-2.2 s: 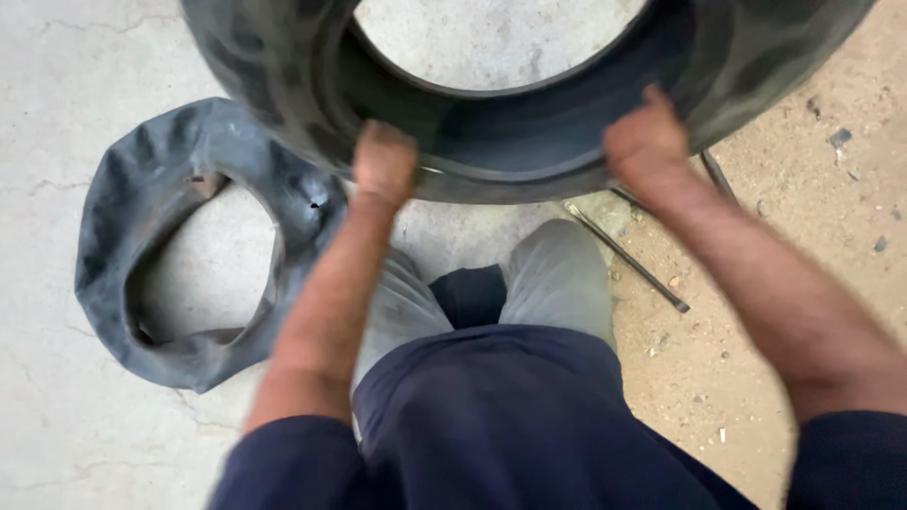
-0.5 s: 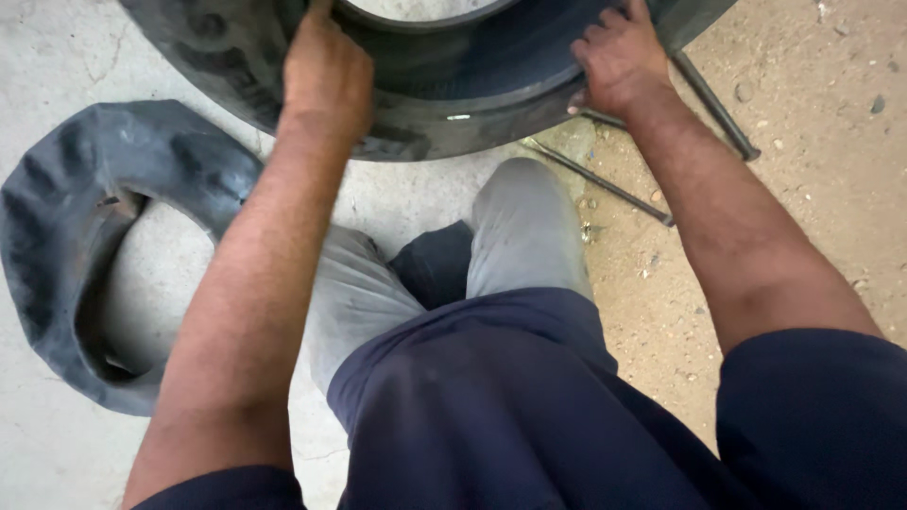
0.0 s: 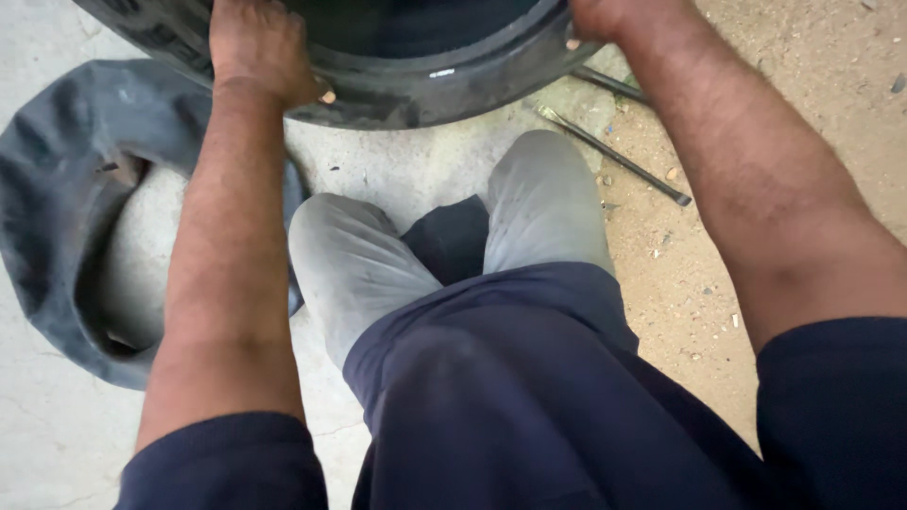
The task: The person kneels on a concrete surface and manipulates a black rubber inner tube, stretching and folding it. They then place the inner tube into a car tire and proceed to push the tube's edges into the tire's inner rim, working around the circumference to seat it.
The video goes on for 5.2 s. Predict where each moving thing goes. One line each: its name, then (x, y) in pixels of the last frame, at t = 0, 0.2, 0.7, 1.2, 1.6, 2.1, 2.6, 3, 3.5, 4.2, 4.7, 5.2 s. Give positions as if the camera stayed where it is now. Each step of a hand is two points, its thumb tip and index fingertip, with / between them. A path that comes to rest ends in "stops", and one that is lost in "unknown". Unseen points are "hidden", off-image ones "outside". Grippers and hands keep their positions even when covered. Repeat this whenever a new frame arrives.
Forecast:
black car tire: (397, 50) (393, 56) (378, 64) (328, 72) (356, 70) (349, 55) (447, 30) (502, 26) (482, 39) (441, 61) (393, 55) (359, 58)
left hand: (325, 90)/(287, 40) (330, 106)/(288, 52) (336, 143)/(292, 104) (391, 149)/(343, 119) (347, 176)/(316, 149) (240, 169)/(214, 153) (422, 170)/(381, 147) (378, 90)/(363, 86) (357, 80)/(342, 64) (333, 128)/(297, 78) (344, 133)/(303, 87) (357, 131)/(321, 95)

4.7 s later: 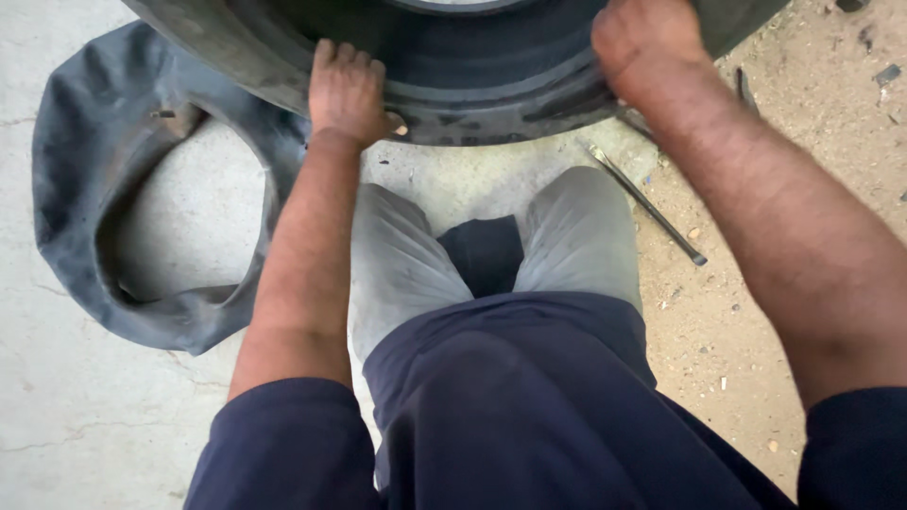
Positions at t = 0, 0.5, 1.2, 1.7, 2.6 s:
black car tire: (461, 60) (428, 58) (363, 64) (377, 70) (519, 70)
left hand: (400, 123)/(372, 75) (414, 123)/(390, 84) (383, 147)/(344, 111) (267, 119)/(249, 100) (477, 185)/(450, 144)
right hand: (623, 43)/(620, 43) (630, 39)/(627, 15) (479, 107)/(487, 79) (492, 108)/(496, 77) (680, 94)/(688, 82)

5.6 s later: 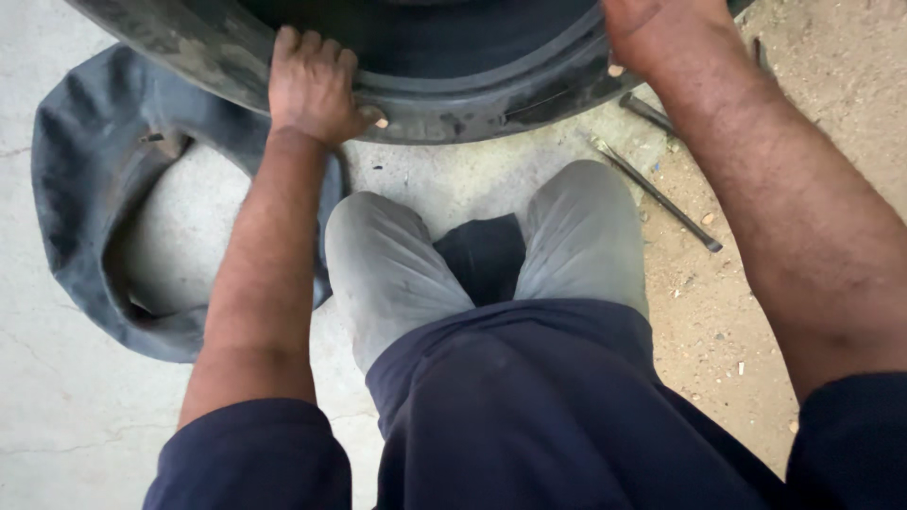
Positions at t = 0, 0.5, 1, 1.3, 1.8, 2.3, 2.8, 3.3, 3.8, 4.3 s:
black car tire: (418, 60) (405, 62) (412, 61) (402, 68) (399, 67) (424, 61) (444, 49) (457, 69) (556, 40) (521, 47)
left hand: (379, 113)/(346, 70) (387, 101)/(345, 50) (381, 119)/(343, 71) (378, 135)/(339, 88) (404, 161)/(365, 127) (419, 173)/(382, 145) (414, 181)/(385, 150) (317, 206)/(300, 186) (475, 181)/(442, 162) (423, 98)/(407, 86)

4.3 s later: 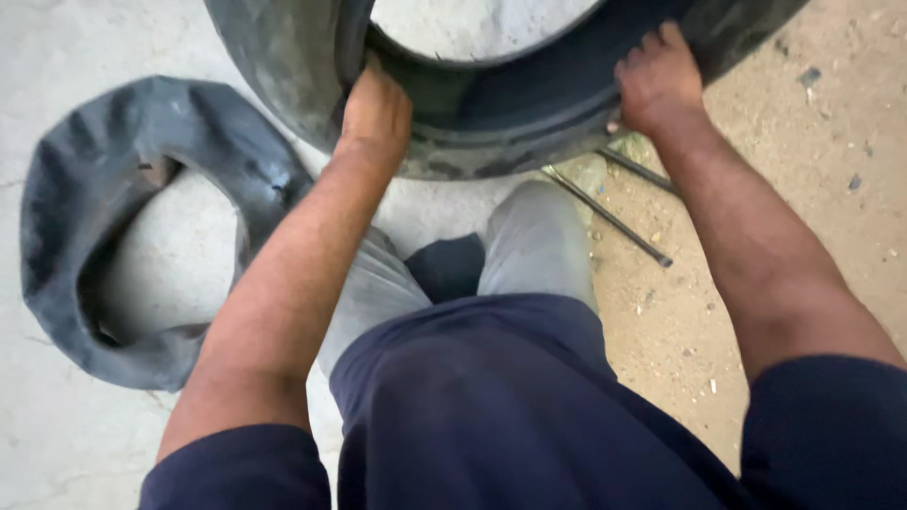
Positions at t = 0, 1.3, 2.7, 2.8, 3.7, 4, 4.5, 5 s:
black car tire: (489, 71) (434, 74) (393, 31) (392, 41) outside (495, 10) (394, 82) (363, 86)
left hand: (402, 110)/(388, 100) (390, 130)/(351, 90) (340, 325)/(315, 331) (189, 377)/(186, 418) (488, 65)/outside (516, 169)/(534, 99) (427, 84)/outside (324, 160)/(309, 135)

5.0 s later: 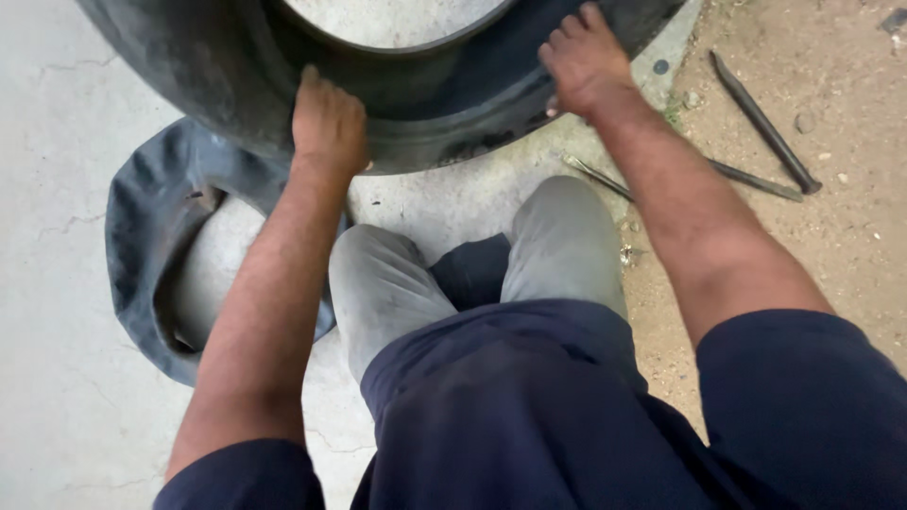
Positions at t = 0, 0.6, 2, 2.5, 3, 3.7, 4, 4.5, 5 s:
black car tire: (390, 71) (434, 78) (421, 91) (428, 65) (432, 33) (377, 7) (388, 1) (342, 15) outside
left hand: (358, 139)/(345, 119) (372, 82)/(373, 56) (351, 148)/(322, 113) (360, 135)/(331, 97) (355, 103)/(343, 92) (372, 145)/(358, 134) (375, 165)/(363, 151) (390, 176)/(383, 160) (382, 166)/(373, 152)

